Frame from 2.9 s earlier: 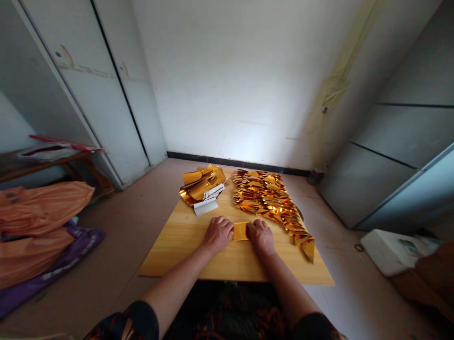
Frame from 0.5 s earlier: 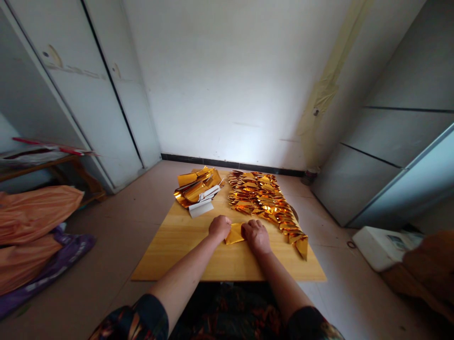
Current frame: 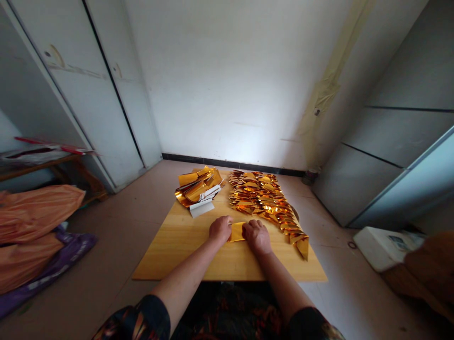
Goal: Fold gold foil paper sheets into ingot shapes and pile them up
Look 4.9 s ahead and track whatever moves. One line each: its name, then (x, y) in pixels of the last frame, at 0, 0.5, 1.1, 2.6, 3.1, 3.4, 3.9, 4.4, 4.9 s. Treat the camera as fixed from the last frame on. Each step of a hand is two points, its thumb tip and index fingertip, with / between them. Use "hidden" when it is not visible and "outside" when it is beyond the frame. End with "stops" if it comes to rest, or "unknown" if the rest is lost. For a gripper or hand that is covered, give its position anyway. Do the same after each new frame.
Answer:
left hand: (228, 225)/(232, 221) (228, 225)/(232, 218) (227, 225)/(234, 221) (233, 228)/(229, 235) (229, 224)/(228, 229) (229, 224)/(229, 225) stops
right hand: (245, 230)/(245, 231) (245, 231)/(245, 231) (245, 229)/(244, 232) (249, 224)/(244, 228) (243, 225)/(243, 233) (242, 229)/(243, 230) (244, 227)/(244, 229) (243, 226)/(244, 229) (245, 227)/(244, 221)

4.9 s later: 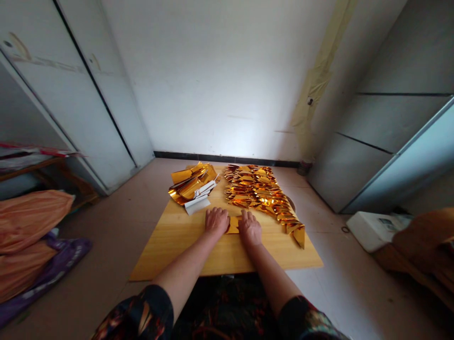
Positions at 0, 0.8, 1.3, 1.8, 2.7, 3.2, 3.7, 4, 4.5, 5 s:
left hand: (227, 217)/(226, 217) (229, 229)/(231, 223) (228, 231)/(232, 221) (228, 231)/(232, 221) (225, 225)/(226, 225) (221, 220)/(226, 211) (220, 221)/(228, 215) (223, 222)/(228, 222) (225, 220)/(229, 222) (227, 221)/(228, 220)
right hand: (242, 220)/(241, 215) (240, 226)/(239, 226) (236, 234)/(233, 231) (243, 237)/(240, 236) (241, 227)/(238, 227) (241, 218)/(241, 215) (241, 218)/(241, 216) (241, 218)/(242, 216) (241, 218)/(239, 219) (236, 222)/(239, 220)

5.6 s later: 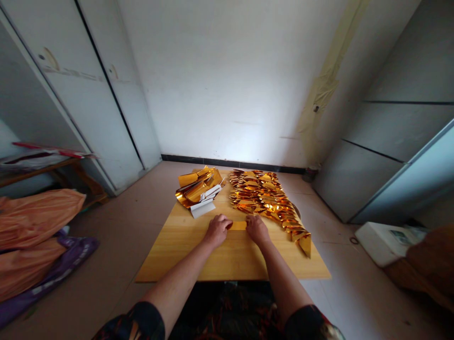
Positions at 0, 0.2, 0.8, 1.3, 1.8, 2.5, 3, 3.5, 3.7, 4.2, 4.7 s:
left hand: (224, 227)/(233, 224) (227, 228)/(233, 221) (225, 229)/(230, 228) (232, 238)/(231, 232) (230, 234)/(232, 231) (230, 234)/(233, 230) (234, 239)/(235, 233) (232, 238)/(235, 236) (230, 237)/(235, 234) (229, 231)/(236, 221) (230, 229)/(232, 229)
right hand: (251, 226)/(246, 221) (249, 225)/(246, 224) (251, 227)/(246, 226) (251, 232)/(247, 233) (252, 235)/(248, 228) (251, 233)/(246, 224) (255, 234)/(250, 232) (255, 238)/(251, 236) (254, 237)/(250, 235) (252, 227)/(251, 222) (252, 228)/(252, 226)

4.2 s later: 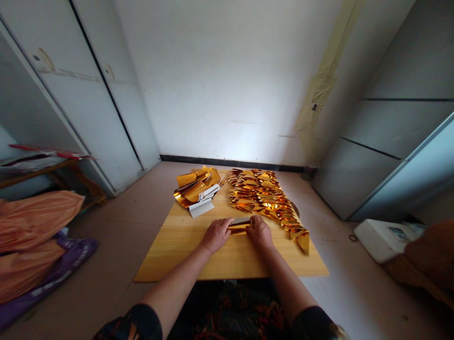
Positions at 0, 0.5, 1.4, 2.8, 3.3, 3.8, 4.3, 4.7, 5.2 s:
left hand: (227, 230)/(235, 220) (229, 228)/(231, 228) (233, 235)/(234, 228) (229, 221)/(226, 222) (228, 221)/(225, 222) (229, 222)/(228, 220) (231, 227)/(233, 229) (230, 231)/(232, 231) (229, 231)/(232, 231)
right hand: (251, 226)/(249, 221) (251, 226)/(251, 225) (245, 229)/(242, 229) (244, 219)/(246, 221) (245, 219)/(246, 220) (244, 220)/(244, 219) (242, 221)/(242, 220) (237, 225)/(243, 221) (253, 222)/(250, 221)

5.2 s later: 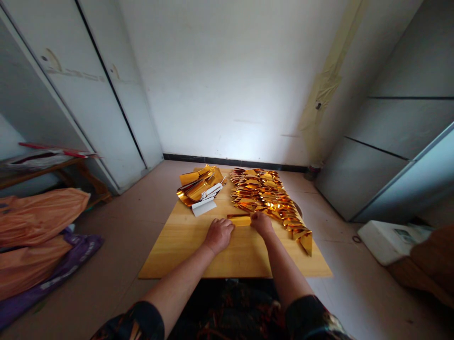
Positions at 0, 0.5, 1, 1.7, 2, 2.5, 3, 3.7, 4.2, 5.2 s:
left hand: (231, 230)/(235, 230) (230, 230)/(235, 229) (226, 228)/(232, 215) (223, 234)/(231, 232) (223, 232)/(231, 230) (228, 226)/(233, 224) (226, 231)/(234, 224) (226, 229)/(232, 223) (225, 229)/(231, 226) (222, 231)/(232, 227)
right hand: (255, 222)/(252, 220) (251, 225)/(249, 219) (251, 228)/(248, 226) (255, 235)/(248, 233) (253, 235)/(246, 230) (249, 225)/(246, 229) (248, 230)/(246, 228) (249, 226)/(247, 225) (249, 230)/(246, 227) (250, 232)/(247, 231)

